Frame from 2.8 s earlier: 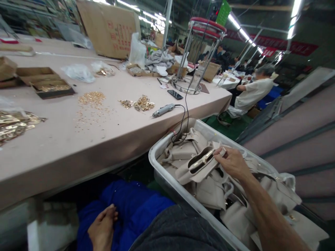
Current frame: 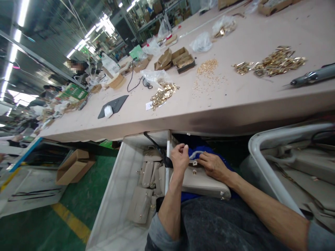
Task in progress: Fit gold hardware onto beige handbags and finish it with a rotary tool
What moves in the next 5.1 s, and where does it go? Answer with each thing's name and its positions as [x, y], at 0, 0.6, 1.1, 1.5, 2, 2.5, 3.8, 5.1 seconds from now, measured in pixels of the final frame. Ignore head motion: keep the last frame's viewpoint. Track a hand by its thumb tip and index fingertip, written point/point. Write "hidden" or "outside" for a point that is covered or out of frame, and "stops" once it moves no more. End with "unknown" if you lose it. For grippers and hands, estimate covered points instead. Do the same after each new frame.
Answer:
beige handbag: [203, 181] [193, 175] [192, 178] [190, 180] [188, 183] [191, 186] [192, 186] [200, 187]
gold clasp plate: hidden hidden hidden hidden [187, 160] [189, 170] [191, 170] [194, 166]
left hand: [188, 146]/[188, 146] [192, 164]/[189, 164] unknown
right hand: [205, 163]/[198, 164] [196, 163]/[194, 166] [229, 94]/[225, 94] [254, 67]/[254, 68] [185, 159]/[187, 156] [185, 170]/[187, 169] [188, 170]/[191, 168] [195, 166]/[197, 169]

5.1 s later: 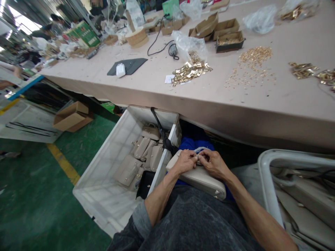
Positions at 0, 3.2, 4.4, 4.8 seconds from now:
beige handbag: [198, 177] [191, 172] [195, 178] [195, 177]
left hand: [198, 159]/[197, 164] [197, 157]/[198, 155] [197, 157]/[200, 161] [196, 159]/[199, 160]

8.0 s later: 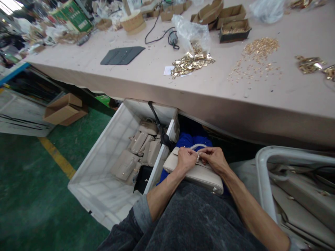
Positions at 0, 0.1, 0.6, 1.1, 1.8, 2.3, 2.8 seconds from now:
left hand: [196, 155]/[198, 156] [196, 154]/[199, 156] [196, 155]/[199, 155] [199, 159]/[199, 156] [201, 161]/[201, 157] [202, 159]/[201, 155] [204, 156]/[204, 150]
right hand: [199, 154]/[198, 154] [198, 154]/[197, 154] [197, 152]/[197, 152] [198, 151]/[198, 150] [199, 151]/[200, 150] [200, 151]/[199, 152] [204, 146]/[202, 149]

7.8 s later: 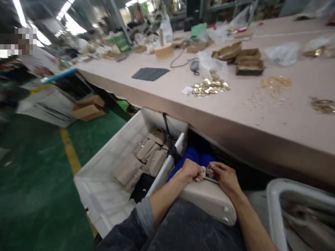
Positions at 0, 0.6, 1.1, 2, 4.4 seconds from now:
beige handbag: [205, 197] [206, 199] [205, 198] [206, 199] [196, 188]
left hand: [206, 166]/[206, 169] [206, 172]/[207, 173] [206, 171]/[207, 172] [207, 171]/[206, 172] [214, 170]/[209, 178]
right hand: [213, 164]/[212, 164] [207, 168]/[207, 168] [206, 167]/[206, 167] [205, 171]/[206, 168] [205, 168]/[205, 171]

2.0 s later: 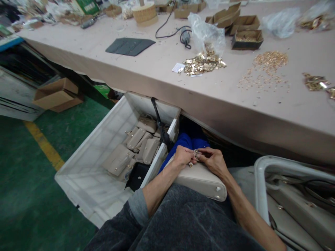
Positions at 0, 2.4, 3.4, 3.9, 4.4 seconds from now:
beige handbag: [198, 180] [189, 172] [199, 169] [199, 169] hidden
left hand: [198, 154]/[198, 156] [206, 153]/[201, 161] [203, 153]/[199, 158] [203, 153]/[200, 157] unknown
right hand: [197, 155]/[197, 151] [198, 152]/[197, 155] outside outside outside

